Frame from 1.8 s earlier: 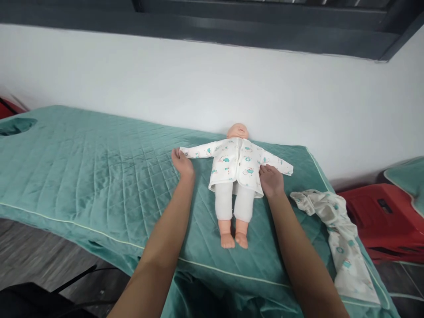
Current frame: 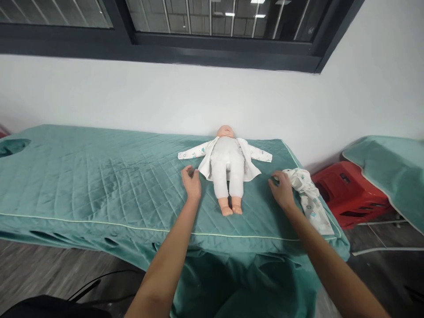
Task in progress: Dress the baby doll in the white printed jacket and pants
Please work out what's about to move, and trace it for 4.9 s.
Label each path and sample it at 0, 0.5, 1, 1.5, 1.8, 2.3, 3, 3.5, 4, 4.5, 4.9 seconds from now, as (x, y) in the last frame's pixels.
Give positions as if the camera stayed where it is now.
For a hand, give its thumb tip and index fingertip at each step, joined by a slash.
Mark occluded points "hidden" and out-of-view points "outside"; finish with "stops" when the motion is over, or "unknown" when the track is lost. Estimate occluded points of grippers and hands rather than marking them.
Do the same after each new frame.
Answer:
white printed baby pants: (309, 196) (296, 198) (254, 214) hidden hidden hidden outside (259, 282) (236, 257) (223, 219) (227, 214)
left hand: (196, 170)/(192, 167) (221, 196)/(225, 190) (233, 165)/(248, 155) (174, 88)/(171, 60) (124, 88)/(93, 60) unknown
right hand: (269, 181)/(270, 177) (288, 176)/(288, 178) (269, 198)/(267, 191) unknown

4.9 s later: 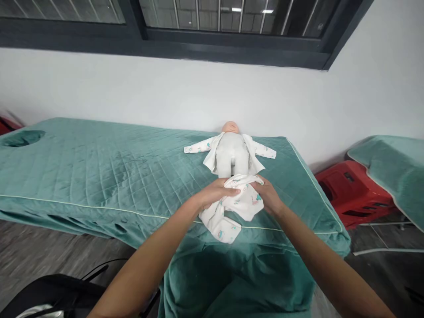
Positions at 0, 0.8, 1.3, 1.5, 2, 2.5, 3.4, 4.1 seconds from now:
white printed baby pants: (232, 203) (238, 210) (238, 191) (238, 184) (235, 181) (228, 178) (230, 179) (235, 184)
left hand: (243, 192)/(244, 188) (250, 192)/(246, 191) (254, 169)/(246, 172) (254, 161)/(246, 163) (242, 161)/(238, 160) (223, 163)/(225, 162) (227, 168)/(227, 164) (228, 177)/(230, 176)
right hand: (249, 182)/(249, 182) (251, 205)/(249, 196) (253, 183)/(249, 180) (253, 176)/(250, 174) (253, 174)/(254, 169) (228, 167)/(232, 169) (228, 164)/(226, 163) (230, 176)/(229, 175)

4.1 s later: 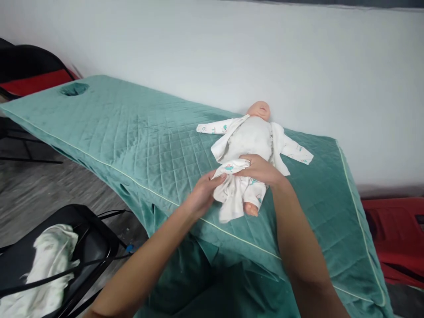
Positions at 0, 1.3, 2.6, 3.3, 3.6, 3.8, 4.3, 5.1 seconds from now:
white printed baby pants: (237, 186) (232, 192) (234, 176) (236, 179) stops
left hand: (229, 176)/(235, 174) (219, 191)/(217, 188) (221, 155)/(223, 151) (218, 156)/(223, 153) (235, 132)/(236, 133) (236, 121)/(238, 121) (231, 128)/(227, 134) (221, 125)/(222, 126)
right hand: (235, 174)/(235, 171) (237, 181)/(236, 178) (243, 162)/(238, 156) (255, 157)/(250, 157) (249, 165)/(248, 158) (248, 171)/(246, 164) (243, 168)/(243, 165) (283, 149)/(285, 154)

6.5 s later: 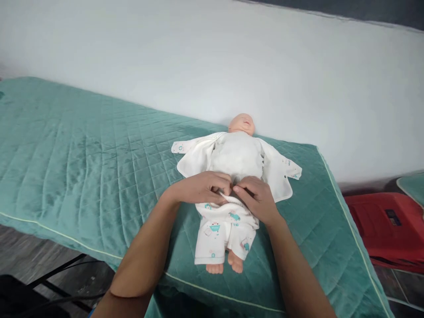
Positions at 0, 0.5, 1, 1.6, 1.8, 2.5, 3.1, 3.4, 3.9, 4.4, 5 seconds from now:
white printed baby pants: (227, 224) (227, 214) (232, 203) (232, 205) (232, 205) (234, 205) (232, 205) (232, 204) (231, 203) (230, 206) (230, 198)
left hand: (227, 203)/(223, 202) (227, 173)/(220, 175) (214, 158)/(207, 163) (211, 175)/(211, 171) (208, 169)/(211, 165) (218, 174)/(221, 171) (218, 169)/(224, 168) (217, 168)/(224, 168) (211, 161)/(215, 162) (228, 167)/(228, 162) (230, 150)/(228, 152)
right hand: (236, 188)/(238, 196) (250, 192)/(251, 200) (270, 173)/(269, 172) (258, 182)/(260, 180) (259, 178)/(260, 174) (253, 176)/(253, 166) (257, 175)/(252, 168) (257, 176)/(252, 168) (261, 173)/(258, 168) (250, 175)/(254, 170) (252, 158)/(254, 162)

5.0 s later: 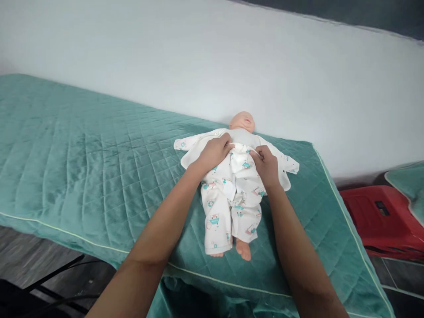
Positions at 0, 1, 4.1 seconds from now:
left hand: (233, 146)/(230, 148) (212, 158)/(215, 156) (223, 158)/(228, 155)
right hand: (253, 153)/(255, 157) (259, 166)/(258, 165) (254, 159)/(250, 155)

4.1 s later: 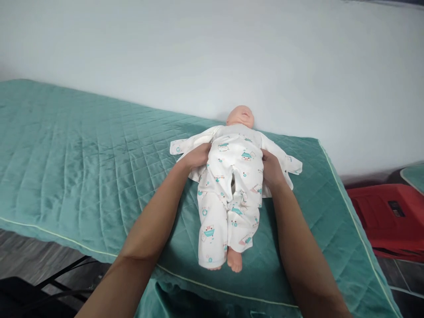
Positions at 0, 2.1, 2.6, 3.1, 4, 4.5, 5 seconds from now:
left hand: (220, 159)/(225, 156) (222, 149)/(222, 154) (210, 143)/(212, 142) (225, 143)/(226, 143) (224, 137)/(222, 138) (216, 134)/(217, 136) (219, 135)/(227, 133)
right hand: (253, 159)/(249, 155) (251, 158)/(252, 160) (259, 152)/(257, 151) (249, 152)/(252, 151) (246, 139)/(250, 142) (249, 137)/(252, 143) (249, 138)/(245, 134)

